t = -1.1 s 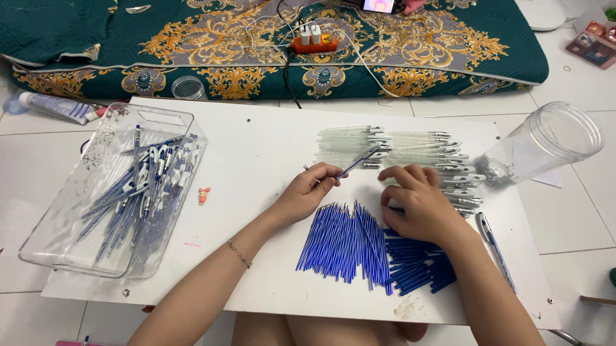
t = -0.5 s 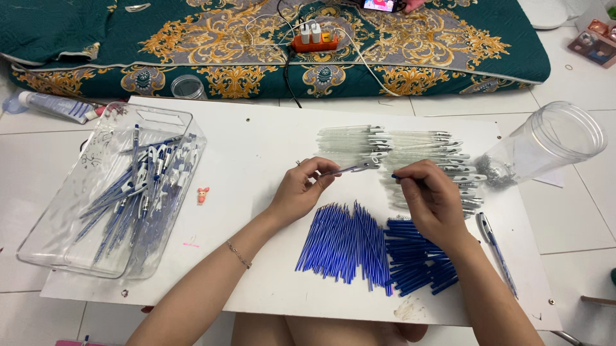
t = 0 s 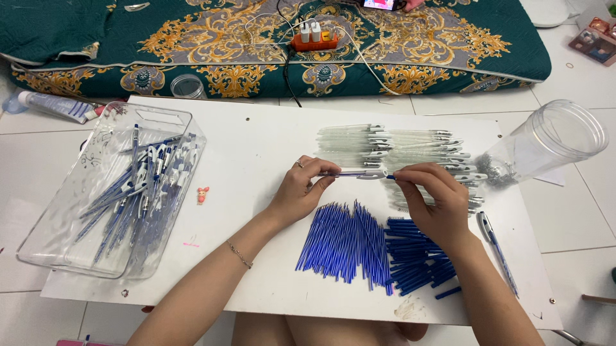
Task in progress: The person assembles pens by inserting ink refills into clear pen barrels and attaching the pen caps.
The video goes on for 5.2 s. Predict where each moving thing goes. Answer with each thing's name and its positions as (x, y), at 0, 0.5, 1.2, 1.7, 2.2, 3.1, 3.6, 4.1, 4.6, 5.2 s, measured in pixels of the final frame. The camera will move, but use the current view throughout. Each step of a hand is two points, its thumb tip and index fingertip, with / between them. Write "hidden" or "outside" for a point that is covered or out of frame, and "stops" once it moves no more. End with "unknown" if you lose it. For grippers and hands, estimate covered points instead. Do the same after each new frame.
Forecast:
clear pen with blue refill and white clip: (354, 175) (354, 177) (356, 183) (354, 174) (350, 180) (205, 176) (133, 174) stops
left hand: (334, 177)/(340, 173) (333, 178)/(340, 174) (324, 175)/(336, 173) (322, 168)/(333, 166) (318, 167)/(329, 169) (162, 131)/(146, 143) (351, 238)/(357, 230) (362, 239)/(369, 240) (381, 250)/(373, 250) (380, 252)/(372, 252)
right hand: (400, 175)/(394, 173) (408, 171)/(401, 174) (388, 191)/(382, 183) (388, 188)/(388, 166) (381, 189)/(375, 178) (393, 221)/(390, 222) (389, 215)/(390, 217) (382, 204)/(374, 199) (385, 190)/(380, 186) (381, 201)/(376, 196)

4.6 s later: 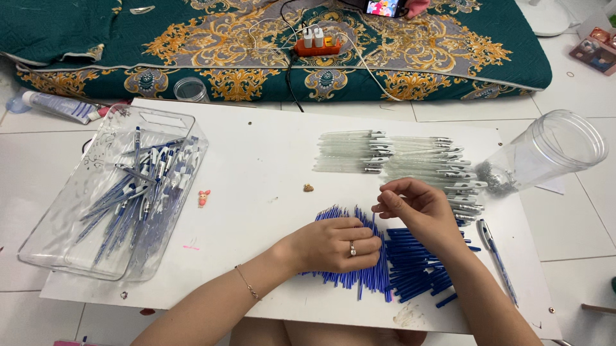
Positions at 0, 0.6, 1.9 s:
right hand: (384, 194)/(380, 191) (380, 206)/(375, 200) (377, 170)/(375, 165)

